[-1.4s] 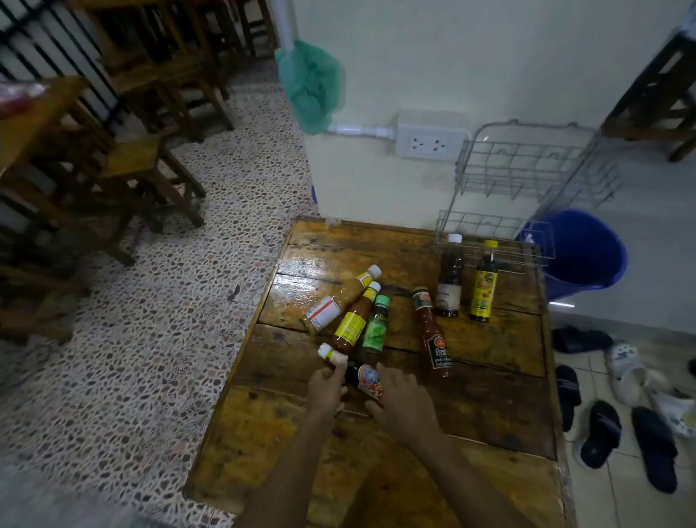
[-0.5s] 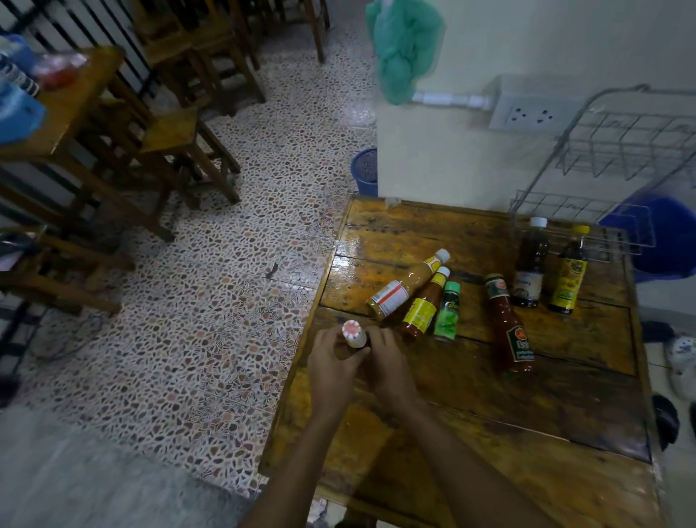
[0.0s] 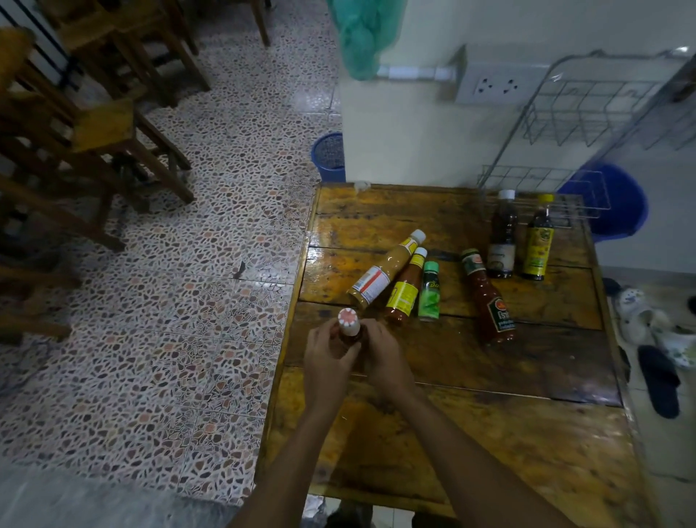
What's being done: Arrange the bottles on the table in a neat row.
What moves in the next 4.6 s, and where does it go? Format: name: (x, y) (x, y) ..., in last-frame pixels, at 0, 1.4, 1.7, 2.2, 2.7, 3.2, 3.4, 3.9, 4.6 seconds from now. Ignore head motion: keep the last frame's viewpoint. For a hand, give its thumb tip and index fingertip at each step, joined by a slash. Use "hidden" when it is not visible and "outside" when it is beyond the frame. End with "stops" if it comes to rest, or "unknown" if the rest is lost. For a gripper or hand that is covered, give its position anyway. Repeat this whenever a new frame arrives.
red sauce bottle with gold cap: (488, 298) (469, 310) (401, 334) (385, 340) stops
dark sauce bottle with yellow cap: (538, 241) (538, 241) (538, 241) (538, 241) (538, 241) (538, 241) (541, 232) (511, 287) (344, 371)
left hand: (361, 344)/(343, 324) (491, 328)/(463, 308) (422, 348)/(398, 335) (402, 345)/(376, 331) (459, 360)/(445, 365) (554, 235)/(527, 217) (556, 235)/(535, 220) (529, 305)/(514, 279) (360, 382)/(340, 367)
right hand: (360, 354)/(351, 329) (482, 342)/(476, 313) (416, 357)/(404, 325) (403, 349)/(386, 322) (484, 331)/(485, 310) (541, 261)/(547, 253) (537, 266)/(539, 253) (513, 314)/(511, 289) (363, 411)/(359, 358)

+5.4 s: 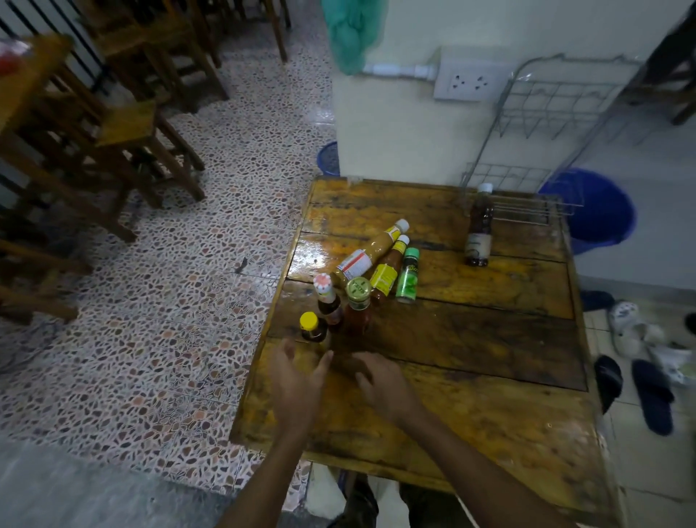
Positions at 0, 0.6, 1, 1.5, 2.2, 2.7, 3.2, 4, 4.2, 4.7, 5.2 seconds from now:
dark sauce bottle with white cap: (480, 228) (480, 228) (488, 232) (395, 352) (349, 350) (348, 343) stops
small bottle with green cap and label: (408, 277) (408, 277) (408, 277) (408, 277) (408, 277) (408, 277) (412, 271) (395, 313) stops
chili sauce bottle with yellow label: (387, 270) (387, 270) (387, 270) (387, 270) (387, 270) (387, 270) (387, 270) (387, 270) (387, 270) (417, 269) (419, 354)
left hand: (332, 355)/(299, 343) (494, 244)/(464, 233) (499, 245)/(484, 232) (410, 361)/(387, 346) (366, 350)/(338, 345) (438, 304)/(429, 297) (421, 276)/(407, 270) (411, 327)/(385, 317) (421, 334)/(394, 329) (442, 328)/(414, 321) (433, 369)/(407, 341)
right hand: (358, 373)/(354, 348) (482, 264)/(493, 247) (482, 261)/(490, 242) (410, 365)/(397, 339) (366, 360)/(360, 336) (415, 284)/(426, 273) (409, 287)/(412, 267) (407, 320)/(401, 294) (398, 268)/(409, 266) (417, 260)/(426, 260) (415, 360)/(420, 334)

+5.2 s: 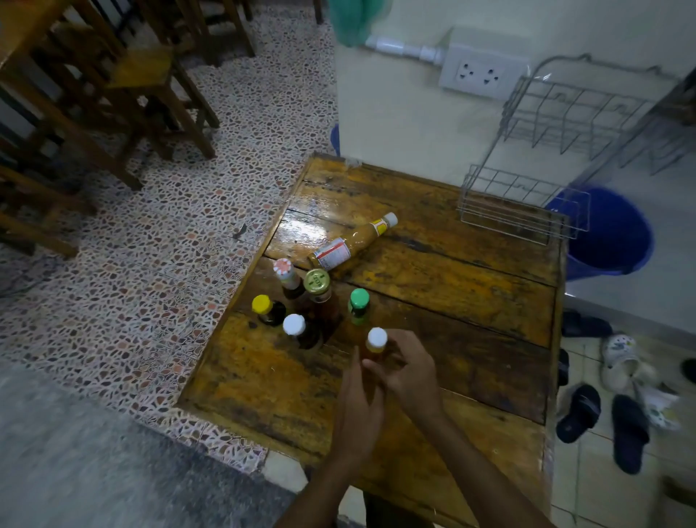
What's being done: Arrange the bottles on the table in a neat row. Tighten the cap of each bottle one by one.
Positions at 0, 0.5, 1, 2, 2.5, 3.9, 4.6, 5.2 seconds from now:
chili sauce bottle with yellow label: (373, 357) (336, 342) (334, 344) (336, 339) stops
tall amber sauce bottle with white cap: (352, 243) (352, 243) (352, 243) (355, 242) (430, 284) (420, 344) (463, 356) (473, 362)
left hand: (383, 375)/(363, 342) (345, 372)/(323, 339) (347, 376)/(325, 341) (409, 348)/(389, 318) (427, 338)/(391, 304) (448, 355)/(444, 314) (474, 374)/(472, 351) (475, 385)/(479, 353)
right hand: (365, 362)/(376, 337) (328, 353)/(338, 329) (331, 356)/(342, 327) (356, 225)/(366, 236) (419, 303)/(431, 277) (429, 312)/(443, 311) (496, 311)/(505, 336) (495, 327)/(500, 341)

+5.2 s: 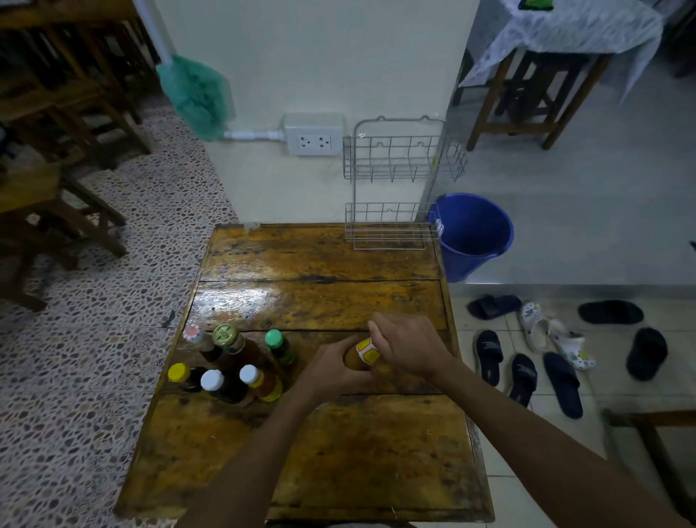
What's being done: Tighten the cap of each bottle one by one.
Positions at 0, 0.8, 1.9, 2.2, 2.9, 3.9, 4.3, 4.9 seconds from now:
chili sauce bottle with yellow label: (262, 383) (262, 383) (262, 383) (262, 383) (262, 383) (337, 370) (367, 363) (408, 352)
tall amber sauce bottle with white cap: (359, 355) (398, 353) (431, 284) stops
left hand: (376, 376)/(375, 349) (422, 363)/(405, 345) (430, 291)/(433, 268) (434, 293)/(432, 266) (308, 405)/(293, 399) (365, 385)/(353, 359) (388, 382)/(382, 352) (426, 374)/(413, 353)
right hand: (372, 322)/(382, 332) (408, 326)/(422, 337) (430, 273)/(440, 261) (429, 277)/(439, 267) (297, 361)/(303, 336) (337, 333)/(359, 347) (370, 330)/(384, 337) (408, 333)/(425, 337)

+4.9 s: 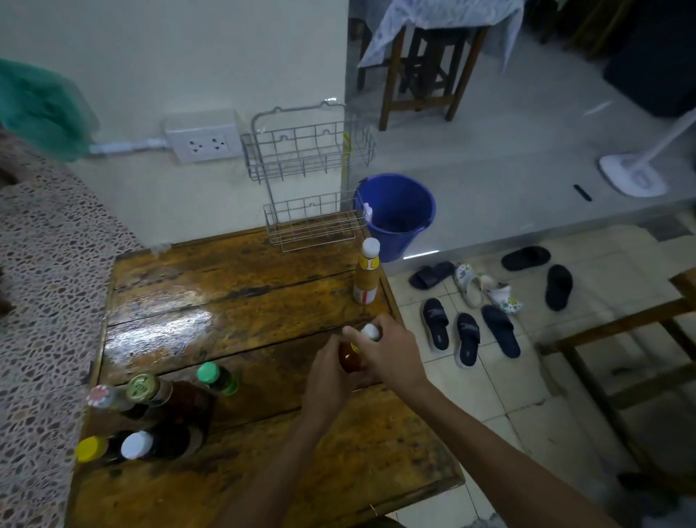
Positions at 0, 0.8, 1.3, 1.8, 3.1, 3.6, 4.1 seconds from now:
small bottle with green cap and label: (219, 379) (219, 379) (219, 379) (219, 379) (303, 378) (324, 376) (382, 349)
chili sauce bottle with yellow label: (355, 351) (373, 306) (372, 304) (374, 309) stops
left hand: (376, 367)/(361, 349) (366, 320)/(369, 306) (368, 322)/(369, 305) (325, 363)/(305, 345) (324, 384)/(310, 363) (348, 380)/(342, 358) (372, 366)/(373, 334)
right hand: (351, 331)/(368, 330) (375, 304)/(382, 290) (374, 306)/(382, 294) (347, 352)/(359, 337) (297, 352)/(309, 350) (323, 350)/(335, 351) (377, 355)/(387, 332)

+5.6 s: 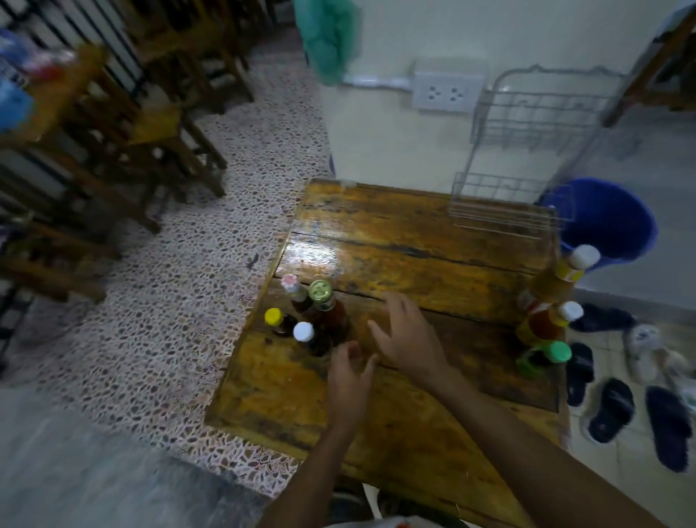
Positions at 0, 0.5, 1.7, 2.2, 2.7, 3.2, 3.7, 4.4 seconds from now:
red sauce bottle with gold cap: (328, 309) (328, 309) (328, 309) (328, 309) (328, 309) (328, 309) (328, 309) (346, 319)
dark sauce bottle with white cap: (314, 340) (311, 342) (430, 346) (490, 384) (536, 392) (544, 387) (560, 388) (560, 388)
left hand: (374, 355)/(360, 346) (317, 347)/(310, 349) (446, 361)/(444, 346) (504, 400)/(512, 376) (530, 387)/(533, 385) (544, 405)/(538, 382) (457, 365)/(437, 354) (354, 337)/(338, 315)
right hand: (367, 318)/(376, 295) (303, 350)/(301, 320) (447, 339)/(456, 332) (483, 378)/(508, 368) (543, 396)/(566, 375) (551, 396)/(583, 371) (482, 338)/(527, 311) (323, 312)/(339, 292)

